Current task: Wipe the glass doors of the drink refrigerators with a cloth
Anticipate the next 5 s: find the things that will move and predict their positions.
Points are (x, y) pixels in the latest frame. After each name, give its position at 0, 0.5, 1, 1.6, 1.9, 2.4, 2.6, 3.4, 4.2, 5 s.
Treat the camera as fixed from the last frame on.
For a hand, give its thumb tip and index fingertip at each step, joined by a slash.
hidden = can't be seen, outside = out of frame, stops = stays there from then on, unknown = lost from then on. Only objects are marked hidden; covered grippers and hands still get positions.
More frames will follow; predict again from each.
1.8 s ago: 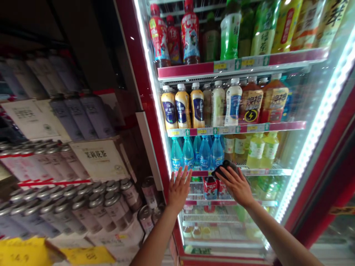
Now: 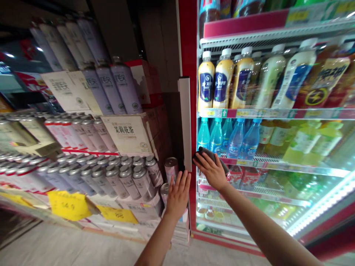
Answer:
dark cleaning cloth: (210, 161) (233, 163) (261, 164) (300, 178) (301, 168) (341, 170) (339, 186) outside (313, 197) (290, 181)
left hand: (187, 188)/(191, 174) (197, 189)/(201, 176) (217, 186)/(223, 174) (249, 185)/(260, 174) (264, 181)/(280, 172) (266, 177)/(279, 168) (267, 176)/(280, 168) (276, 186)/(287, 180) (271, 188)/(286, 188) (244, 191)/(248, 188)
right hand: (204, 169)/(194, 162) (229, 174)/(220, 165) (254, 172)/(253, 162) (288, 180)/(307, 170) (292, 174)/(300, 161) (331, 175)/(341, 162) (336, 186)/outside outside (307, 198)/(303, 193) (276, 182)/(281, 177)

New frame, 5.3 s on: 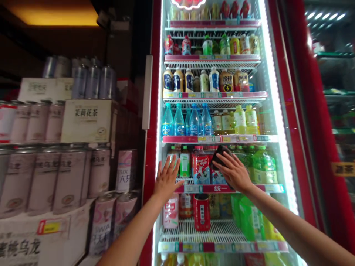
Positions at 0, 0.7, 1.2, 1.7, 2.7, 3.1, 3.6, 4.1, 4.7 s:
dark cleaning cloth: (224, 157) (185, 139) (160, 138) (163, 168) (171, 178) (205, 167) (229, 167) (256, 171) (256, 164)
left hand: (184, 179)/(179, 160) (171, 186)/(160, 164) (158, 193)/(146, 174) (156, 209)/(143, 188) (160, 209)/(153, 186) (173, 200)/(167, 177) (195, 198)/(192, 174) (212, 192)/(212, 169) (226, 185)/(228, 167)
right hand: (220, 170)/(211, 162) (181, 148)/(174, 138) (153, 148)/(145, 141) (155, 184)/(145, 178) (167, 193)/(156, 186) (201, 180)/(194, 168) (223, 177)/(218, 164) (249, 177)/(247, 163) (256, 171)/(252, 158)

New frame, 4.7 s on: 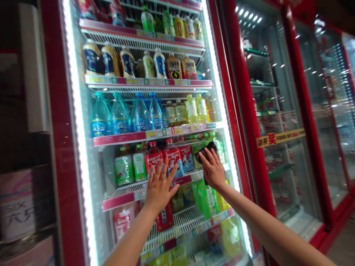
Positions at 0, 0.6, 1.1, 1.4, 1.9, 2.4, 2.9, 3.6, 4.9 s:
dark cleaning cloth: (206, 155) (236, 146) (243, 167) (213, 170) (207, 169) (185, 170) (186, 168) (152, 168) (99, 209)
left hand: (180, 185)/(178, 165) (181, 182)/(180, 164) (181, 182)/(181, 164) (182, 183)/(180, 164) (183, 187)/(180, 166) (144, 217)/(136, 193) (142, 221)/(130, 199) (106, 258)/(89, 237) outside
right hand: (207, 163)/(202, 151) (232, 149)/(233, 138) (239, 170)/(240, 158) (211, 180)/(205, 171) (203, 180)/(198, 168) (181, 181)/(176, 168) (183, 180)/(176, 169) (149, 183)/(137, 172) (88, 236)/(63, 234)

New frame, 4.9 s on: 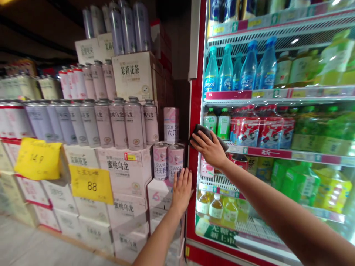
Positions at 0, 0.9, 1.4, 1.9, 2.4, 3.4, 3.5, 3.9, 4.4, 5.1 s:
dark cleaning cloth: (206, 137) (203, 166) (214, 159) (240, 155) (258, 153) (300, 168) (325, 161) (325, 175) outside outside
left hand: (193, 188)/(192, 171) (194, 196)/(189, 178) (199, 185)/(193, 167) (212, 184)/(211, 164) (223, 185)/(222, 163) (253, 187)/(259, 166) (253, 187)/(259, 166) (255, 184)/(261, 164) (254, 182)/(261, 163) (252, 187)/(260, 165)
right hand: (200, 149)/(190, 142) (201, 179)/(191, 174) (209, 173)/(199, 165) (238, 169)/(228, 158) (250, 164)/(246, 152) (290, 178)/(283, 165) (312, 168)/(310, 155) (314, 184)/(315, 169) outside outside

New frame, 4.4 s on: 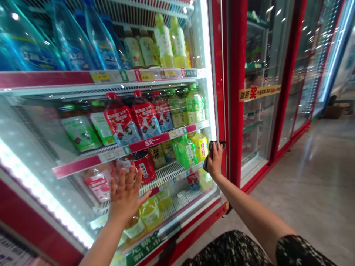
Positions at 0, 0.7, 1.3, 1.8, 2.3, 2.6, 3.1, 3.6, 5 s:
dark cleaning cloth: (213, 153) (221, 164) (203, 162) (191, 184) (166, 171) (174, 151) (170, 189) (151, 207) (100, 258)
left hand: (150, 190)/(141, 171) (153, 193)/(143, 172) (153, 194)/(143, 173) (152, 196)/(142, 173) (146, 203)/(141, 178) (106, 230)/(102, 202) (100, 230)/(97, 203) (100, 242)/(93, 220) outside
right hand: (211, 153)/(213, 140) (223, 159)/(226, 149) (202, 169)/(195, 162) (191, 193)/(179, 195) (167, 185)/(151, 183) (173, 162)/(161, 154) (173, 198)/(155, 203) (151, 220)/(133, 230) outside

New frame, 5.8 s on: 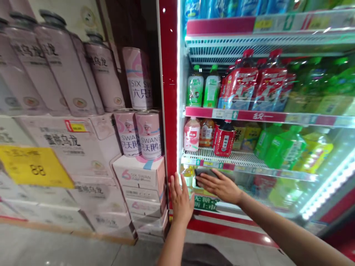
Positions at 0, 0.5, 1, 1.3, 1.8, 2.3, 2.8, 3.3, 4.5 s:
dark cleaning cloth: (212, 176) (226, 181) (262, 179) (310, 179) (324, 186) (316, 200) (266, 188) (266, 179) (200, 186)
left hand: (191, 191)/(182, 175) (214, 189)/(204, 167) (233, 184)/(230, 165) (245, 186)/(247, 168) (262, 191)/(271, 175) (252, 191)/(261, 174) (251, 191)/(260, 176) (226, 192)/(227, 180) (181, 205)/(176, 192)
right hand: (211, 188)/(199, 183) (222, 190)/(211, 185) (255, 186)/(251, 176) (298, 179)/(314, 170) (322, 184)/(344, 179) (324, 198)/(341, 196) (262, 198)/(259, 186) (251, 185)/(253, 174) (194, 196)/(182, 191)

